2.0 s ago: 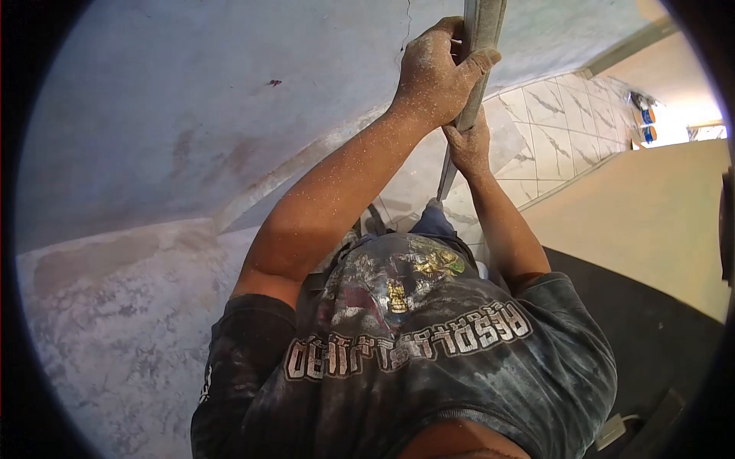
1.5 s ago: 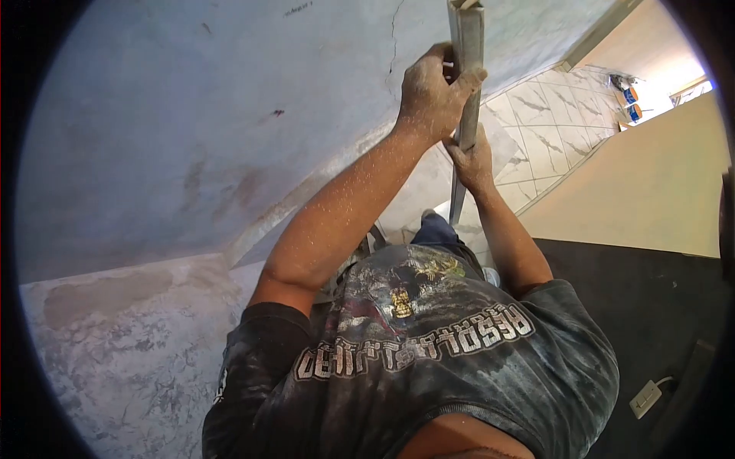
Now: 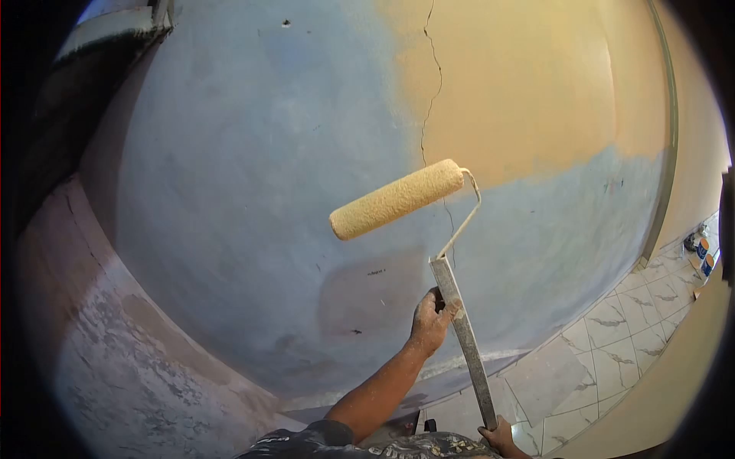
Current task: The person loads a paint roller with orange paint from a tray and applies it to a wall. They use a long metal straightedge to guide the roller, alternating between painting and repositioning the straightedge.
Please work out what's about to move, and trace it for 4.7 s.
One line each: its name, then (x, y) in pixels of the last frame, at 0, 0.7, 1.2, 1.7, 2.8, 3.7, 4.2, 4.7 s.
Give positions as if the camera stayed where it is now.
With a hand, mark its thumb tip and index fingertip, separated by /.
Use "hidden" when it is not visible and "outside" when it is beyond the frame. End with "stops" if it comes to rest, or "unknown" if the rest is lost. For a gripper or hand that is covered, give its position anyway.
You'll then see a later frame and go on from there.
paint roller on a long metal pole: (462, 324) (462, 317) (466, 302) (451, 226) (373, 39) outside outside outside
left hand: (459, 298)/(453, 294) (458, 289)/(453, 284) (462, 292)/(456, 277) (463, 335)/(465, 299) (397, 102)/(430, 104) (252, 89)/(318, 68) (264, 103)/(331, 80) (264, 107)/(333, 88)
right hand: (479, 430)/(493, 427) (472, 427)/(486, 423) (462, 429)/(475, 426) (453, 420)/(466, 418) (461, 421)/(481, 395) (434, 297)/(464, 256) (420, 212)/(450, 182) (423, 165)/(459, 141)

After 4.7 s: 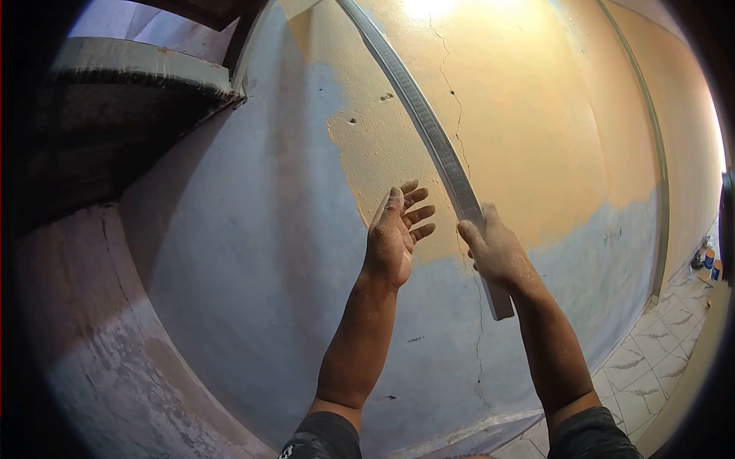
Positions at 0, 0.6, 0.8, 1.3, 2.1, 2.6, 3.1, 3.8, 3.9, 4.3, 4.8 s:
paint roller on a long metal pole: (390, 63) (402, 95) (406, 112) (402, 160) (360, 218) (404, 285) (453, 350) (449, 394) (450, 394) (447, 355) (451, 267)
left hand: (393, 190)/(416, 186) (400, 197)/(419, 191) (413, 194)/(425, 188) (435, 225)/(436, 221) (448, 313)/(445, 301) (477, 362)/(478, 353) (483, 412)/(487, 407) (462, 445)/(465, 442) (462, 445)/(465, 443) (462, 423)/(465, 424) (481, 357)/(483, 356)
right hand: (463, 223)/(478, 213) (489, 313)/(500, 289) (488, 338)/(501, 311) (474, 381)/(482, 356) (488, 433)/(479, 432) outside/(496, 457) outside outside outside outside outside/(482, 454)

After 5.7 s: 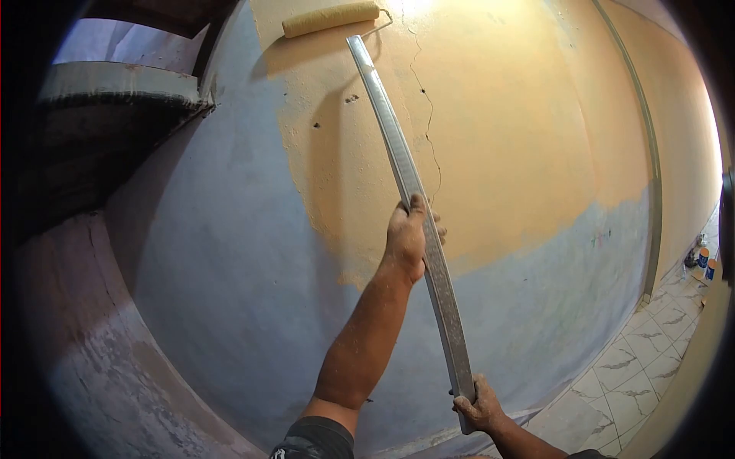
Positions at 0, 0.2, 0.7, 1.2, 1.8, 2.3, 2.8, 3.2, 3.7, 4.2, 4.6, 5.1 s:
paint roller on a long metal pole: (388, 126) (380, 95) (366, 42) (345, 7) (358, 17) outside outside outside (376, 56) (360, 37) (363, 63) (351, 69)
left hand: (413, 196)/(426, 203) (400, 146)/(411, 156) (333, 166)/(340, 154) (270, 205)/(310, 177) (259, 279)/(304, 248) (237, 296)/(276, 272) (252, 293)/(291, 271) (243, 308)/(275, 289) (266, 305)/(300, 289) (267, 307)/(300, 291) (272, 308)/(306, 294) (268, 314)/(303, 300)
right hand: (454, 399)/(466, 377) (454, 367)/(465, 345) (441, 227)/(454, 216) (395, 110)/(424, 114) (425, 159)/(447, 152) (378, 57)/(407, 57) (390, 101)/(420, 99) (368, 74)/(398, 72) (453, 237)/(473, 222) (405, 146)/(433, 136) (425, 210)/(445, 193) (405, 216)/(427, 203)

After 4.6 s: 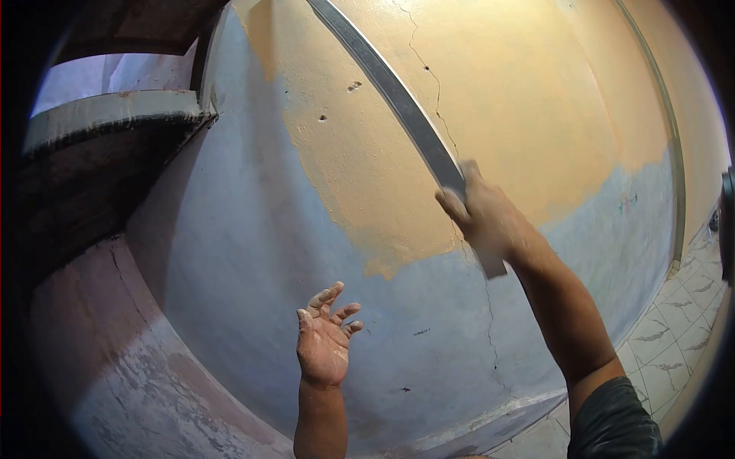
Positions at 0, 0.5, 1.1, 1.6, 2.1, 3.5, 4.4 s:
paint roller on a long metal pole: (358, 48) (346, 56) (366, 91) (366, 117) (352, 102) (397, 194) (467, 362)
left hand: (298, 310)/(332, 291) (295, 316)/(329, 298) (308, 317)/(342, 299) (346, 292)/(371, 274) (327, 308)/(358, 286) (428, 325)/(449, 318) (472, 426)/(487, 422)
right hand: (445, 192)/(465, 172) (425, 201)/(447, 185) (467, 293)/(482, 259) (475, 386)/(496, 345) (465, 359)/(485, 318) (488, 443)/(498, 437) outside

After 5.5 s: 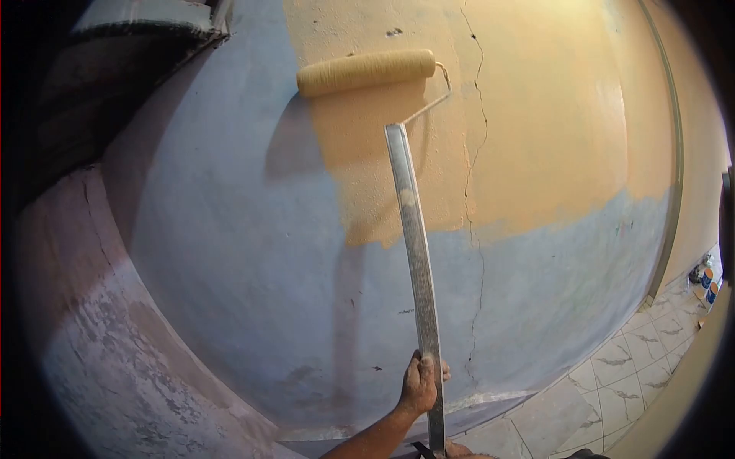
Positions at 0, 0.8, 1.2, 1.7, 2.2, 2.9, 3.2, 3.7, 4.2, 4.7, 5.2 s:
paint roller on a long metal pole: (413, 227) (386, 14) outside (456, 32) (453, 149) (450, 315) (451, 356) (452, 380) (454, 320) (467, 199) (481, 83)
left hand: (424, 357)/(436, 359) (384, 75)/(405, 98) outside/(404, 21) (452, 53)/(455, 71) (490, 270)/(496, 278) (474, 395)/(478, 391) (470, 422)/(474, 415) (479, 439)/(478, 437) (477, 409)/(481, 408) (498, 325)/(497, 324) (508, 192)/(493, 175)
right hand: (434, 452)/(431, 454) (407, 363)/(414, 347) (462, 279)/(441, 275) (515, 327)/(490, 325) (487, 420)/(481, 411) (470, 457)/outside outside outside outside (479, 435)/(475, 440) (487, 402)/(485, 387)

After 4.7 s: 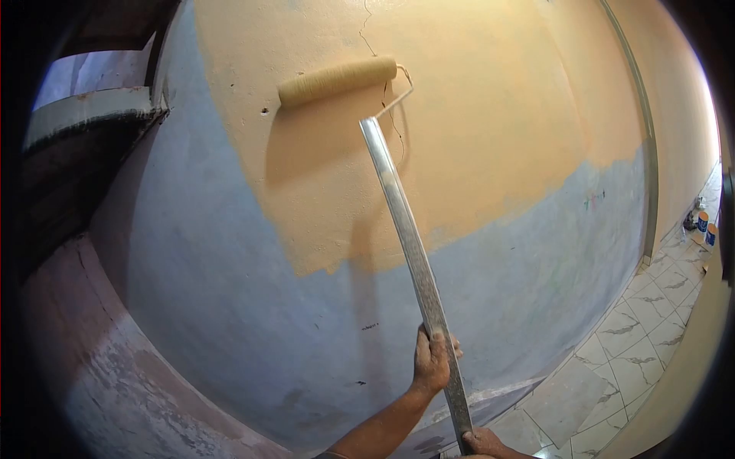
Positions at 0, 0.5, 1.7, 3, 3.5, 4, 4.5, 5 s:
paint roller on a long metal pole: (400, 212) (369, 106) outside outside outside outside outside outside
left hand: (436, 330)/(442, 328) (399, 206)/(394, 191) (295, 328)/(327, 291) (359, 378)/(379, 370) (352, 392)/(375, 388) (381, 414)/(385, 407) (374, 395)/(388, 388) unknown
right hand: (463, 435)/(464, 440) (448, 404)/(453, 388) (419, 105)/(445, 94) (419, 41)/(441, 30) outside (424, 54)/(440, 44) outside (414, 17)/(432, 9)

